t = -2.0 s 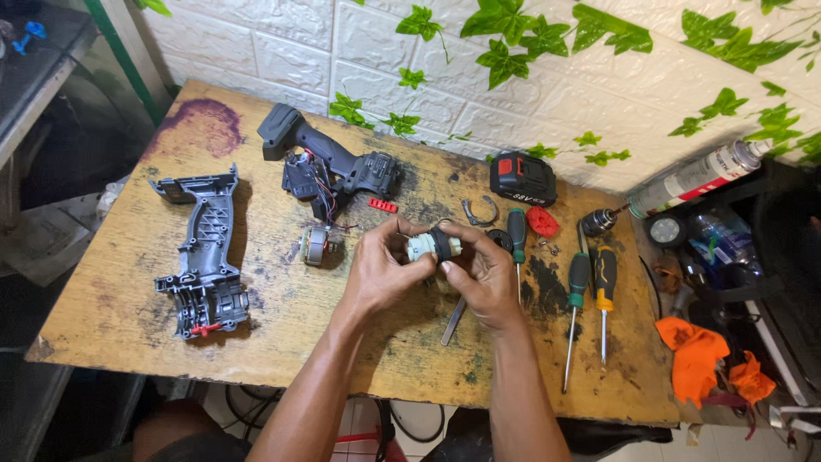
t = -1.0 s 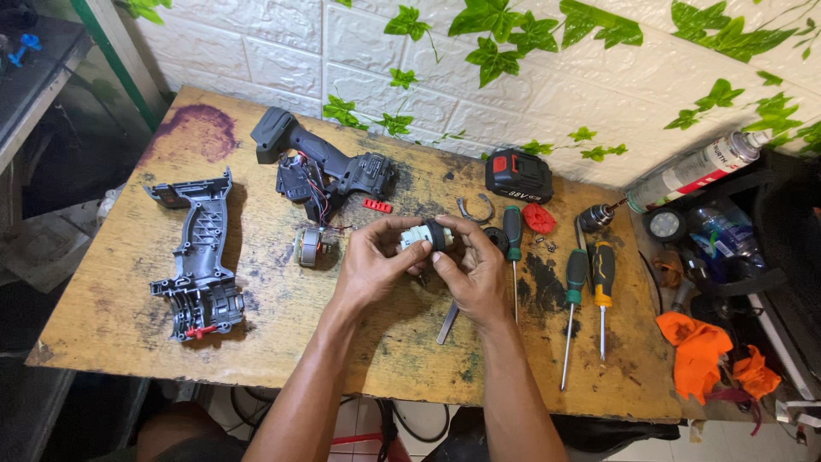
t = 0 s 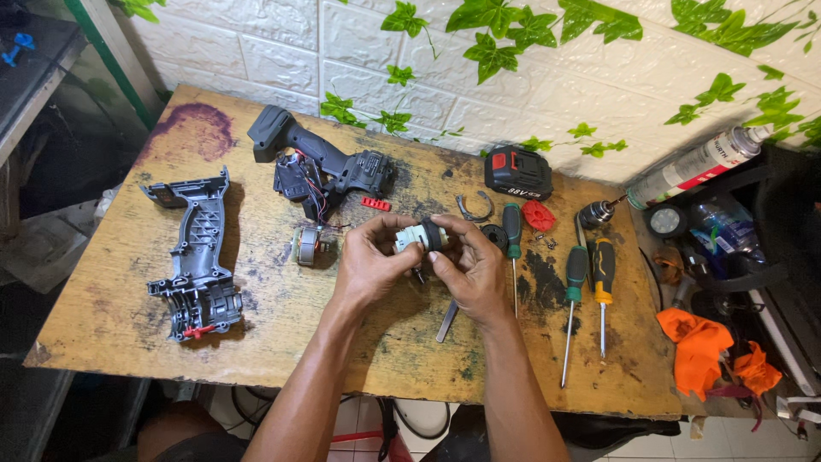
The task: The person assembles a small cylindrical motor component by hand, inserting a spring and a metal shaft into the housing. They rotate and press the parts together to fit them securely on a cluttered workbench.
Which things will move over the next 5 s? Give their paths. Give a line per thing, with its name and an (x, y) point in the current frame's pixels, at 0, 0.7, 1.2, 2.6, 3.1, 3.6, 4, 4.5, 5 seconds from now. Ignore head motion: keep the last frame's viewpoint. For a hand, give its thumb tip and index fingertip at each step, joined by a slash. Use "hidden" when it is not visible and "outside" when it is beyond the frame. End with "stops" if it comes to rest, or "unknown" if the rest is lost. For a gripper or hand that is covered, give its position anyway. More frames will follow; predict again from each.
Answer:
left hand: (421, 248)/(413, 225) (422, 249)/(416, 227) (427, 251)/(420, 228) (435, 248)/(417, 220) (440, 255)/(411, 213) (453, 261)/(418, 225) (445, 256)/(421, 223) stops
right hand: (433, 251)/(437, 218) (430, 258)/(434, 222) (434, 263)/(435, 228) (448, 235)/(447, 217) (453, 229)/(451, 213) stops

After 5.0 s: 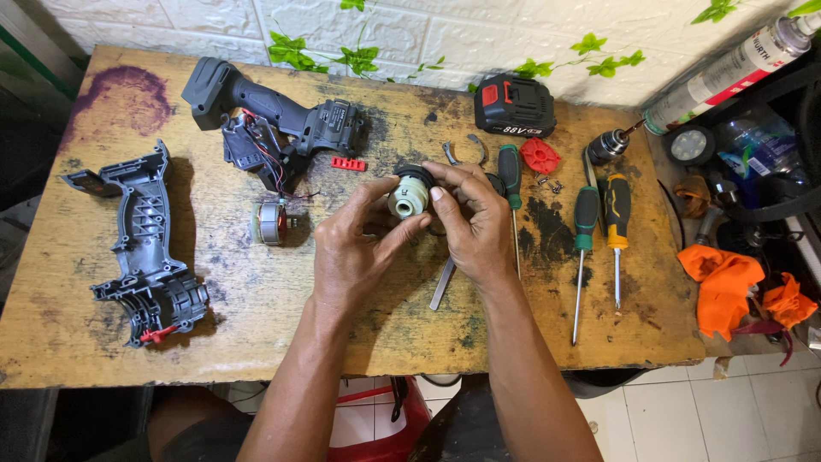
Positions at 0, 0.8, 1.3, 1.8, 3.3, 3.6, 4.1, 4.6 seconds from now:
left hand: (425, 218)/(394, 182) (427, 228)/(382, 154) (425, 229)/(393, 172) (432, 229)/(406, 165) (430, 231)/(414, 167) (427, 219)/(404, 162) (409, 216)/(397, 155) (424, 220)/(402, 157)
right hand: (437, 187)/(428, 161) (433, 191)/(429, 173) (427, 194)/(423, 176) (431, 190)/(425, 171) (442, 193)/(435, 177) (435, 198)/(428, 181) (421, 196)/(417, 178) (430, 190)/(422, 171)

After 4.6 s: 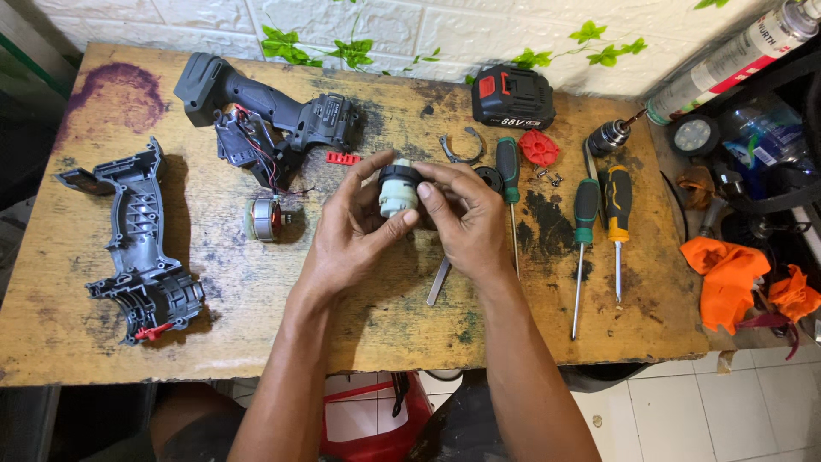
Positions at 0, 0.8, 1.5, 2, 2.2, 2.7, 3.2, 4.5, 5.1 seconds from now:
left hand: (417, 215)/(395, 152) (416, 215)/(383, 175) (404, 213)/(380, 169) (409, 210)/(384, 165) (404, 208)/(379, 165) (404, 210)/(380, 162) (410, 217)/(385, 162) (414, 215)/(378, 172) (410, 213)/(376, 172)
right hand: (423, 185)/(415, 166) (426, 180)/(417, 154) (398, 208)/(404, 156) (401, 202)/(407, 159) (395, 203)/(404, 163) (392, 210)/(406, 165) (400, 211)/(413, 153) (412, 202)/(419, 150) (406, 207)/(414, 152)

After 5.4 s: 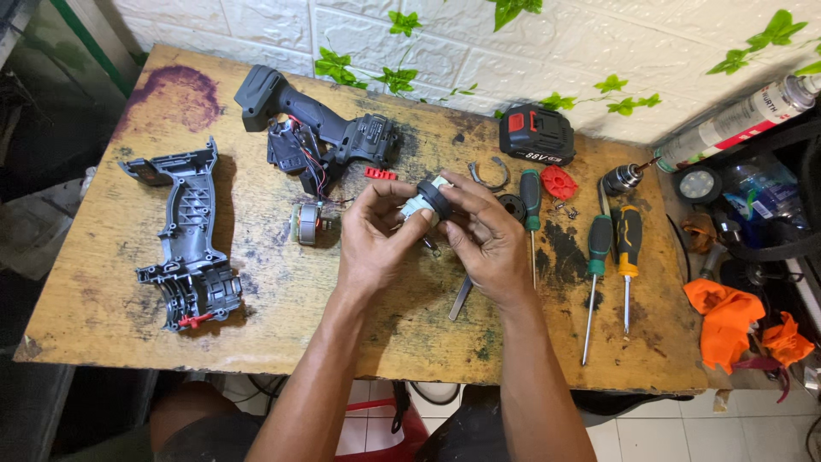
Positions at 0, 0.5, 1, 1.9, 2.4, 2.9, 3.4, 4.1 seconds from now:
white cylindrical gearbox housing with black ring: (427, 201) (433, 204) (432, 208) (422, 227) (420, 235) (421, 241) (420, 237) (415, 240)
left hand: (427, 212)/(410, 190) (443, 222)/(421, 175) (450, 232)/(423, 181) (403, 191)/(435, 195) (401, 200)/(415, 197) (414, 207)/(421, 213) (406, 201)/(416, 206) (419, 201)/(429, 209)
right hand: (445, 222)/(444, 186) (449, 220)/(449, 186) (452, 214)/(446, 189) (415, 255)/(438, 205) (408, 260)/(434, 204) (413, 266)/(428, 213) (406, 258)/(432, 206) (394, 267)/(429, 210)

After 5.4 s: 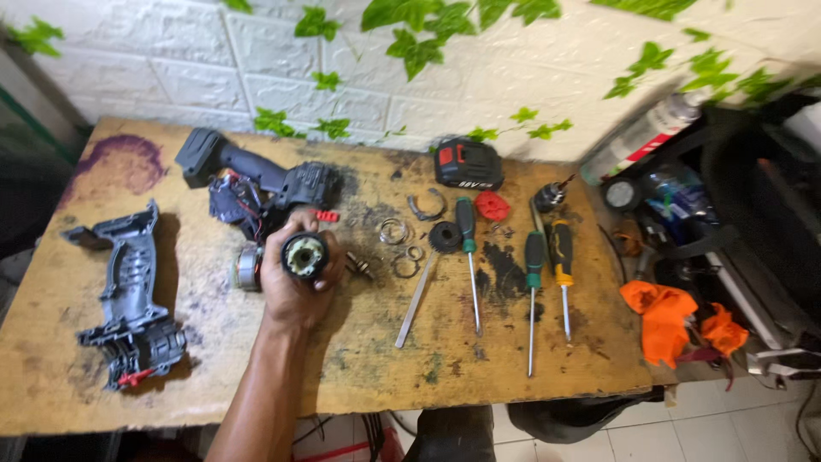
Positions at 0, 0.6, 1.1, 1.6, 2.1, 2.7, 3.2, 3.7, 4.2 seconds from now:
white cylindrical gearbox housing with black ring: (304, 255) (324, 255) (324, 252) (331, 251) (329, 249) (310, 246) (321, 250) (330, 252) (325, 236)
small metal coil spring: (416, 254) (397, 244) (382, 235) (319, 255) (312, 254) (305, 245) (319, 251) (330, 255) (320, 232)
left hand: (289, 223)/(310, 223) (307, 223)/(324, 224) (309, 221)/(326, 223) (316, 220)/(333, 226) (315, 218)/(334, 222) (294, 216)/(312, 216) (305, 219)/(323, 222) (313, 220)/(333, 225) (308, 213)/(335, 210)
right hand: (523, 440)/(513, 428) (387, 273)/(375, 255) (398, 249)/(391, 243) (340, 267)/(329, 267) (342, 267)/(320, 262) (370, 286)/(374, 269) (376, 268)/(370, 263) (373, 259)/(367, 255) (390, 256)/(381, 250)

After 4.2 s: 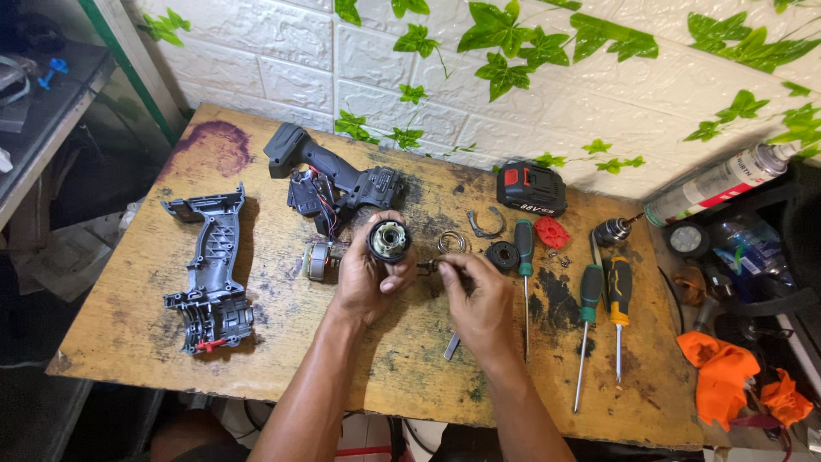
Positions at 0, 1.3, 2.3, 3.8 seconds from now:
white cylindrical gearbox housing with black ring: (389, 240) (403, 251) stops
short metal spindle shaft: (428, 266) (406, 247) stops
left hand: (377, 216)/(401, 217) (394, 225)/(413, 235) stops
right hand: (449, 268)/(441, 260) (419, 231)/(412, 229) (406, 239)/(400, 235) (411, 250)/(396, 239)

